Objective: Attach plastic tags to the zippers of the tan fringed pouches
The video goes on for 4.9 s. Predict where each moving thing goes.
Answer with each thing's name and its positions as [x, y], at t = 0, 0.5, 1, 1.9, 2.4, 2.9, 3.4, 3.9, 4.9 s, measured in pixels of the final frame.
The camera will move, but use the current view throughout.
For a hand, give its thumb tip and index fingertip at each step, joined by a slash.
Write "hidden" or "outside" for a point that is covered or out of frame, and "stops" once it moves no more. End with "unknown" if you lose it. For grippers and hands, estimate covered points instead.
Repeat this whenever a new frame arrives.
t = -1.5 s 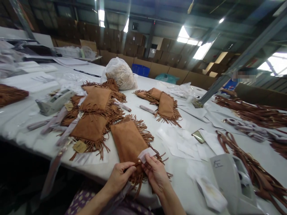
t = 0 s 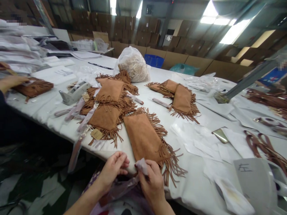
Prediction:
small white wrapping sheet: [142, 165] [131, 170] [132, 163] [135, 164] [133, 159] [132, 161] [131, 163] [130, 166] [130, 165]
left hand: [128, 155]/[129, 158] [127, 174]/[123, 180] [133, 164]/[131, 169] [136, 162]/[135, 164] [135, 162]/[138, 153] [133, 159]/[139, 144] [129, 166]/[128, 170] [129, 167]/[126, 175] [130, 166]/[129, 162]
right hand: [142, 167]/[139, 165] [139, 171]/[138, 161] [142, 172]/[139, 162] [143, 175]/[139, 166] [135, 165]/[137, 160] [135, 164]/[135, 165] [136, 162]/[134, 165] [132, 166]/[130, 166] [137, 168]/[128, 167]

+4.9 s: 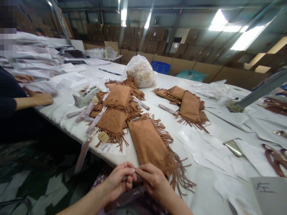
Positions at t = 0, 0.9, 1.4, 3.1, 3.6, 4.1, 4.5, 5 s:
small white wrapping sheet: [134, 171] [128, 178] [132, 178] hidden hidden [136, 179] stops
left hand: [135, 172]/[133, 168] [133, 177]/[129, 171] [136, 172]/[133, 181] unknown
right hand: [142, 175]/[133, 173] [137, 176]/[133, 171] [139, 176]/[134, 171] outside outside unknown

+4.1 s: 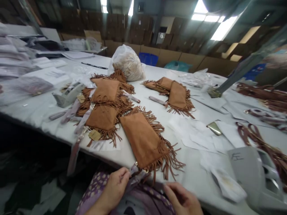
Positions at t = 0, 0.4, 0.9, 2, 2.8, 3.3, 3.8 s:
small white wrapping sheet: [133, 170] [133, 171] [134, 170] [133, 174] [132, 172] [134, 174] [133, 177]
left hand: [132, 170]/[131, 180] [130, 175]/[131, 181] [129, 175]/[133, 182] [132, 168]/[126, 176] [131, 175]/[132, 182] [135, 173]/[130, 181] unknown

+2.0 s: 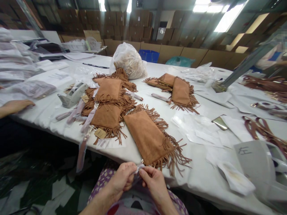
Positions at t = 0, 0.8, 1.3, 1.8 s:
left hand: [138, 164]/[133, 172] [137, 171]/[138, 178] [141, 169]/[136, 177] unknown
right hand: [139, 168]/[138, 173] [142, 166]/[146, 156] [145, 162]/[145, 152] [144, 159]/[144, 151]

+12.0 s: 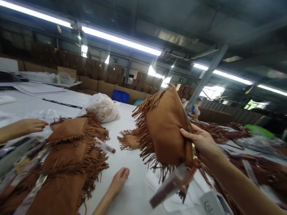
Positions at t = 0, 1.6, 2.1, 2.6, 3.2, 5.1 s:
tan fringed pouch with wrapped strap: [166, 128] [123, 191] [120, 201] [121, 199] [118, 207] [120, 205]
right hand: [180, 130]/[180, 122] [130, 193]/[132, 190] outside outside [99, 167]/[95, 153] [123, 209]/[125, 189]

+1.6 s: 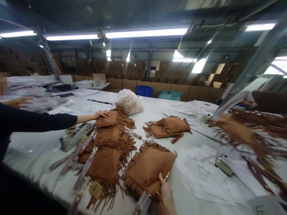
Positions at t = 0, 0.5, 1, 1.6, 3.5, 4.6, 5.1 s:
tan fringed pouch with wrapped strap: [150, 169] [148, 175] [148, 173] [146, 178] [148, 179] [150, 175] [149, 174]
right hand: [157, 171]/[158, 170] [142, 190]/[144, 193] [133, 199]/[134, 208] [129, 138]/[125, 130] [151, 183]/[152, 169] [123, 205]/outside [120, 205]/outside

